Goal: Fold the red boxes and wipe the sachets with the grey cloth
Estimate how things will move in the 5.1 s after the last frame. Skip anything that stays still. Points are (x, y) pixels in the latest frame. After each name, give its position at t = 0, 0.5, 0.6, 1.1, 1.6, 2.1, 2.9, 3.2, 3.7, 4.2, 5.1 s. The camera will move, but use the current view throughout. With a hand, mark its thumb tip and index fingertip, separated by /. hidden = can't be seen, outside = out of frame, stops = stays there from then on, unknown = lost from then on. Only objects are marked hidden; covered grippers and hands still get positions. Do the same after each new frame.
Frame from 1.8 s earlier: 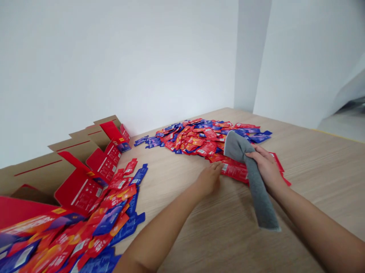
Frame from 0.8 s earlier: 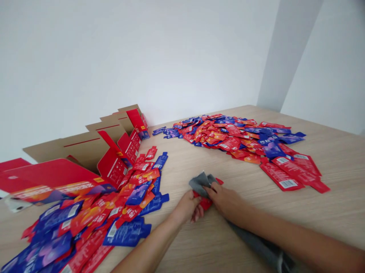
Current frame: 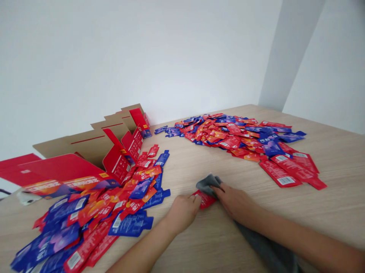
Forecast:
grey cloth: (245, 230) (271, 210) (274, 192) (308, 169) (275, 180) (255, 187) (225, 237) (238, 206) (227, 230) (237, 234) (266, 202)
red sachet: hidden hidden hidden hidden (211, 155) (196, 163) (197, 190) (193, 184) (189, 196) (201, 196) hidden
red sachet: hidden hidden hidden hidden (236, 159) (214, 162) stops
blue sachet: hidden hidden hidden hidden (234, 153) (218, 154) stops
left hand: (194, 205)/(198, 208) (178, 169)/(181, 174) (209, 174)/(209, 174) (299, 178)/(299, 164) (235, 169)/(235, 160) (195, 172)/(196, 162) (187, 208)/(191, 198) (183, 200)/(188, 194) (185, 193)/(185, 201) (199, 199)/(199, 191) (213, 172)/(212, 164)
right hand: (223, 195)/(213, 189) (241, 171)/(234, 171) (256, 158)/(248, 159) (314, 139)/(306, 145) unknown

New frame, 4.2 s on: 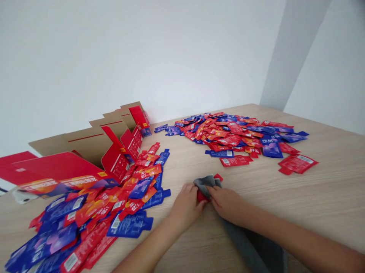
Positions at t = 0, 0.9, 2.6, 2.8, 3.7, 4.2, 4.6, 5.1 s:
grey cloth: (240, 234) (269, 202) (260, 219) (257, 220) (253, 209) (249, 227) (256, 216) (252, 227)
blue sachet: (221, 153) (221, 153) (221, 153) (221, 153) (231, 154) (228, 179) (201, 182) (205, 194)
left hand: (201, 198)/(200, 190) (215, 170)/(213, 163) unknown
right hand: (212, 195)/(204, 187) (250, 163)/(245, 163) (233, 179)/(226, 172) (229, 181)/(223, 174) (235, 168)/(229, 164) (222, 189)/(213, 178) (234, 176)/(227, 169) (224, 192)/(215, 183)

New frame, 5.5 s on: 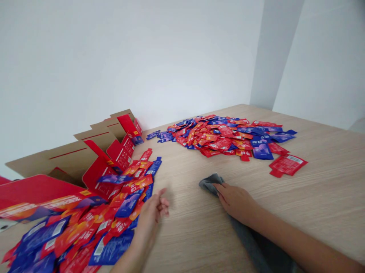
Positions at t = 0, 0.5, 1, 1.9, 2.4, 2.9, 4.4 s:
grey cloth: (246, 234) (244, 230) (237, 235) (242, 250) (254, 231) (249, 228) (256, 230)
blue sachet: (116, 179) (135, 173) stops
red sachet: hidden (205, 144) (194, 188) (203, 213) (126, 181) hidden hidden
red sachet: hidden hidden (208, 152) (208, 152) (208, 152) (210, 153) (191, 199)
left hand: (158, 187)/(164, 187) (213, 149)/(215, 144) (196, 183)/(196, 192) (192, 221)/(197, 219) (139, 187)/(146, 188) (206, 158)/(208, 150) (173, 211)/(181, 210)
right hand: (220, 193)/(212, 185) (220, 193)/(212, 186) (212, 194)/(203, 179) (213, 207)/(202, 198) (224, 188)/(217, 179) (223, 187)/(216, 181) (222, 188)/(216, 182)

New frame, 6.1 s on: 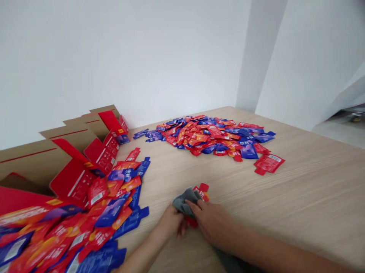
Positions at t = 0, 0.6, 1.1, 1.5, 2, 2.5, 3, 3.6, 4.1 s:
grey cloth: (220, 250) (228, 264) (246, 233) (266, 185) (212, 170) (218, 193) (229, 237) (232, 210) (235, 220)
red sachet: (198, 199) (200, 207) (116, 183) (94, 193) stops
red sachet: hidden hidden hidden hidden hidden (171, 167) (199, 186) (181, 191) (159, 188)
red sachet: (270, 162) (270, 162) (270, 162) (253, 155) (234, 148) (219, 162) stops
left hand: (191, 209)/(188, 215) (185, 230)/(188, 230) (116, 198)/(119, 207) (177, 197)/(177, 195) (176, 197)/(178, 197) (169, 180)/(168, 168) (184, 205)/(188, 199) (177, 198)/(178, 209) (154, 195)/(153, 201)
right hand: (199, 214)/(187, 199) (198, 221)/(187, 209) (214, 188)/(209, 183) (259, 155)/(257, 156) (205, 151)/(208, 148) unknown

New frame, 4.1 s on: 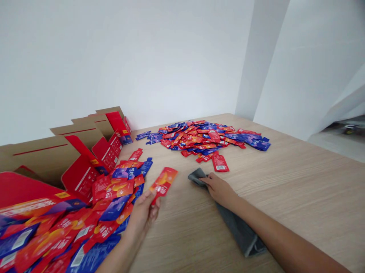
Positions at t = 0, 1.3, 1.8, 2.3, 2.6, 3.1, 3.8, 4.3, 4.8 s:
grey cloth: (233, 218) (222, 229) (220, 240) (224, 215) (227, 215) (227, 204) (222, 219) (228, 216) (224, 215)
red sachet: (220, 162) (179, 193) (153, 190) (109, 185) hidden hidden hidden hidden hidden
red sachet: hidden hidden hidden (207, 157) (207, 157) (204, 162) (178, 190) (124, 183) hidden
left hand: (159, 190)/(157, 196) (175, 206)/(179, 204) unknown
right hand: (209, 182)/(199, 176) (196, 200)/(185, 192) (194, 204)/(181, 193) (206, 188)/(195, 180) (205, 181)/(205, 178) (216, 172)/(211, 165) (207, 186)/(194, 174) (211, 185)/(199, 178) (206, 186)/(197, 178)

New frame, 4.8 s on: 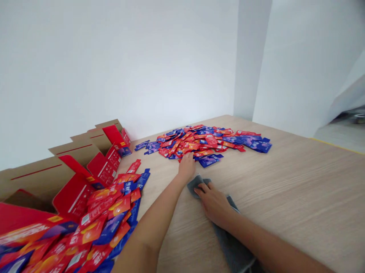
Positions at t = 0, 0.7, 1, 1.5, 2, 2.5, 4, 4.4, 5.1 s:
grey cloth: (225, 231) (229, 246) (216, 256) (227, 228) (229, 235) (227, 237) (227, 240) (226, 241) (220, 234)
red sachet: (187, 156) (179, 193) (184, 216) (185, 207) (172, 208) hidden hidden hidden hidden
blue sachet: outside outside outside outside outside outside (131, 190) (116, 201) (116, 201)
left hand: (193, 161)/(194, 155) (170, 198)/(166, 205) (178, 215)/(175, 221) (168, 226)/(175, 221) (155, 222)/(160, 222) (150, 193)/(152, 191) (126, 204)/(131, 202) (146, 194)/(145, 181) (188, 160)/(191, 160)
right hand: (203, 198)/(194, 190) (204, 200)/(192, 196) (195, 210)/(181, 198) (210, 189)/(198, 178) (210, 197)/(199, 187) (206, 199)/(197, 187) (205, 201)/(194, 190) (203, 203)/(192, 191) (201, 202)/(191, 190)

